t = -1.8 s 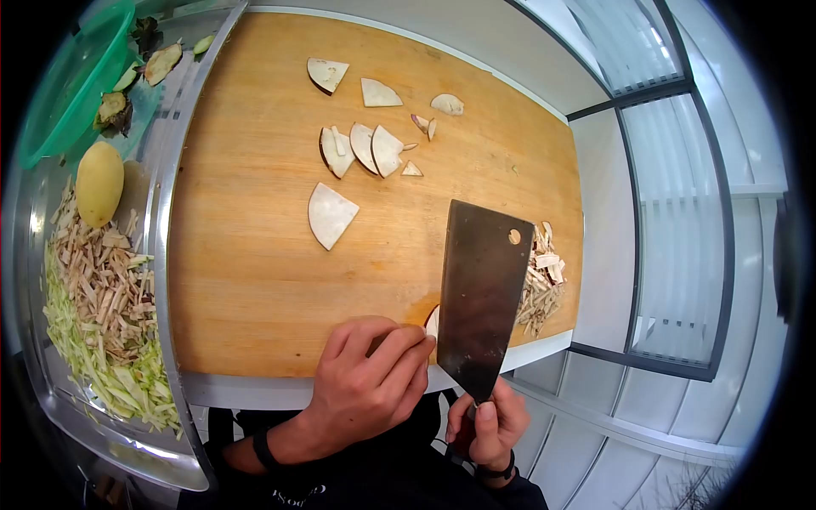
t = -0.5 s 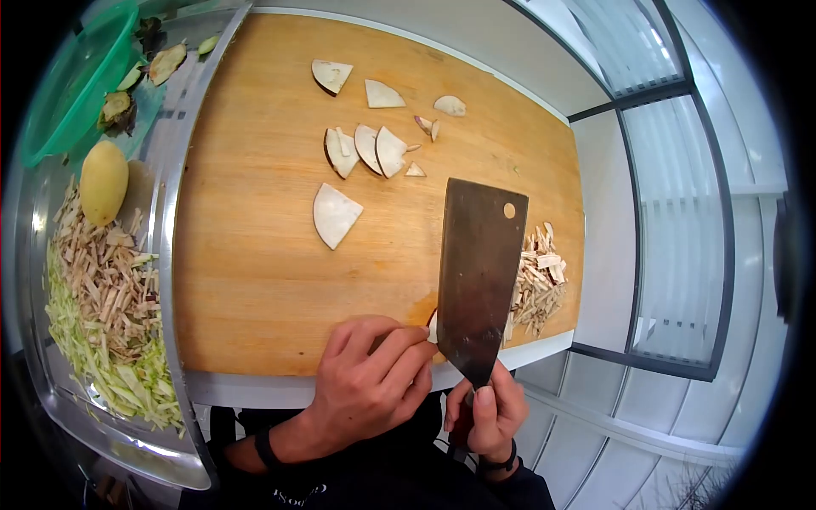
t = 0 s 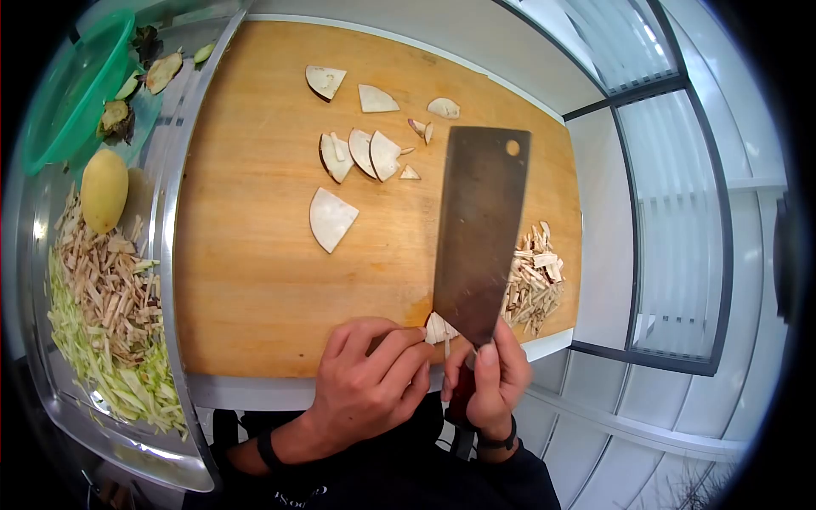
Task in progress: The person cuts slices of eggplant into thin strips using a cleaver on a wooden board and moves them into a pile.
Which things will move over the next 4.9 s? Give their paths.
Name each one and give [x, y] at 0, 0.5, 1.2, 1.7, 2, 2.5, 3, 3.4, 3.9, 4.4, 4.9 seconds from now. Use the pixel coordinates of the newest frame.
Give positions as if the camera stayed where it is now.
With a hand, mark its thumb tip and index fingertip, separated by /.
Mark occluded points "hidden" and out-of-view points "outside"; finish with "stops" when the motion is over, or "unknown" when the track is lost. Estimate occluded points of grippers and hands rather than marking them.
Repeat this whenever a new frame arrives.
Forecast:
steel cleaver with red handle: [481, 232] [471, 296] [482, 240] [474, 293] [468, 258] [486, 285] [472, 292] [461, 260] [487, 282] [463, 291] [466, 292]
right hand: [487, 345]/[479, 297] [474, 404]/[466, 362] [479, 360]/[475, 308] [476, 401]/[467, 357] [478, 369]/[460, 324] [481, 396]/[470, 351] [472, 401]/[462, 360] [467, 373]/[459, 326] [485, 393]/[470, 351] [470, 400]/[466, 356] [469, 399]/[464, 355]

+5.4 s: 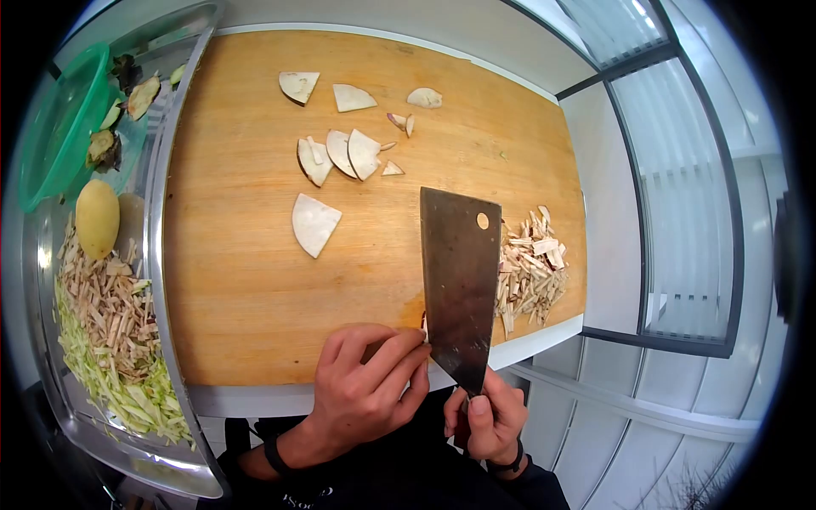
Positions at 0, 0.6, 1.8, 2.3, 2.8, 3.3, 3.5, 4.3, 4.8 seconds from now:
steel cleaver with red handle: [460, 283] [451, 255] [456, 284] [444, 254] [440, 226] [516, 258] [501, 270] [461, 271] [569, 242]
cream eggplant wedge slice: [426, 330] [424, 336] [426, 335] [424, 331] [439, 332] [446, 318] [446, 318] [447, 309] [544, 259]
left hand: [412, 360]/[423, 350] [413, 361]/[423, 351] [406, 366]/[418, 360] [406, 363]/[416, 357] [406, 363]/[419, 354] [407, 360]/[421, 349] [406, 356]/[425, 343] [419, 379]/[438, 342] [517, 342]/[553, 294]
right hand: [470, 397]/[463, 352] [468, 371]/[458, 324] [469, 398]/[462, 353] [463, 371]/[457, 323] [472, 336]/[452, 292] [540, 358]/[525, 314] [534, 354]/[513, 317] [506, 348]/[473, 323] [584, 321]/[557, 293]

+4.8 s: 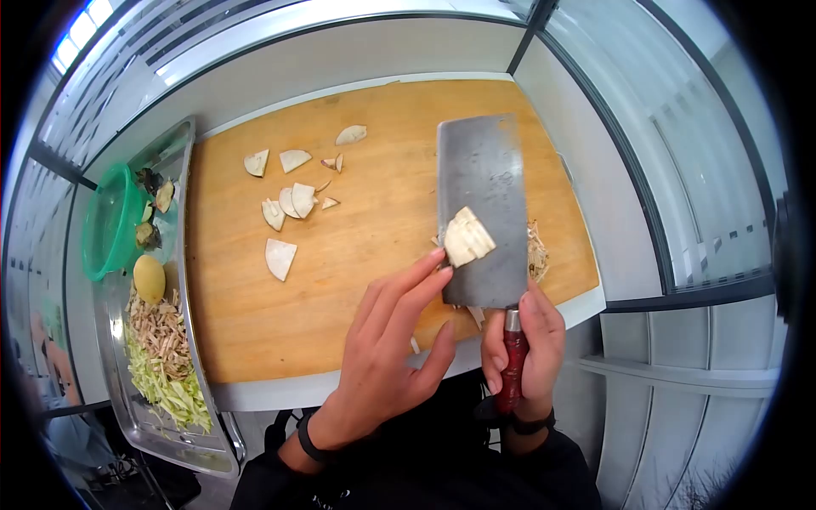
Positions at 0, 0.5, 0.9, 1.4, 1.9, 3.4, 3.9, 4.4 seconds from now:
steel cleaver with red handle: [483, 212] [547, 195] [596, 201] [603, 205] stops
cream eggplant wedge slice: [467, 237] [513, 199] [498, 231] stops
left hand: [441, 325]/[449, 269] [520, 270]/[540, 220] [467, 286]/[469, 246] [420, 350]/[413, 326] [414, 345]/[428, 327] [502, 311]/[508, 292] [318, 211]/[298, 178] [306, 220]/[307, 193]
right hand: [531, 292]/[492, 268] [575, 271]/[540, 239] [618, 274]/[588, 247] [623, 277]/[597, 247] stops

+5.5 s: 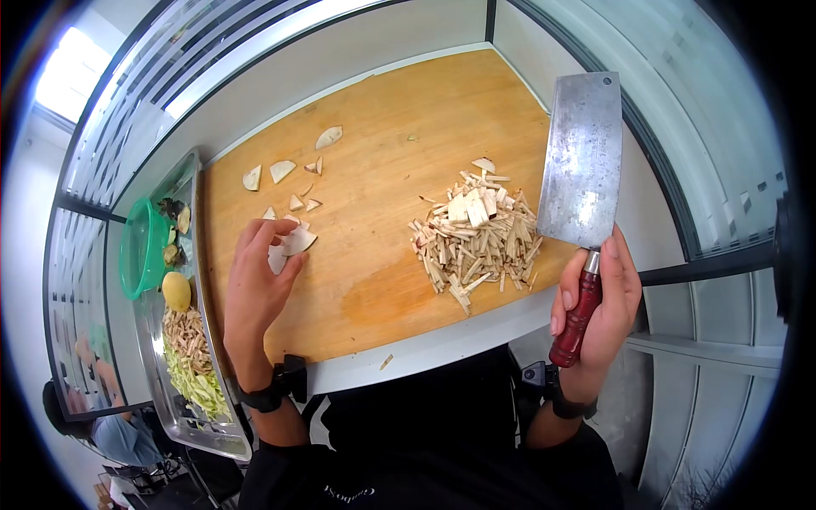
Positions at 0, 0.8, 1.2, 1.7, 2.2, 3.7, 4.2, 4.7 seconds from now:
steel cleaver with red handle: [581, 159] [566, 160] [529, 164] [397, 231] [382, 250] [345, 217] [370, 248] [329, 215]
pale eggplant slice with dark rim: [283, 236] [374, 300] [357, 303] [357, 298] [360, 297] [354, 300] stops
left hand: [299, 256]/[290, 230] [358, 296]/[362, 282] [350, 319]/[346, 300] [370, 341]/[360, 307] [366, 342]/[357, 311] [360, 347]/[352, 316] stops
right hand: [616, 238]/[584, 206] [604, 242]/[574, 208] [568, 262]/[542, 224] [419, 342]/[419, 295] [391, 349]/[392, 310] [360, 306]/[368, 270] [375, 350]/[380, 309] [347, 303]/[352, 262]

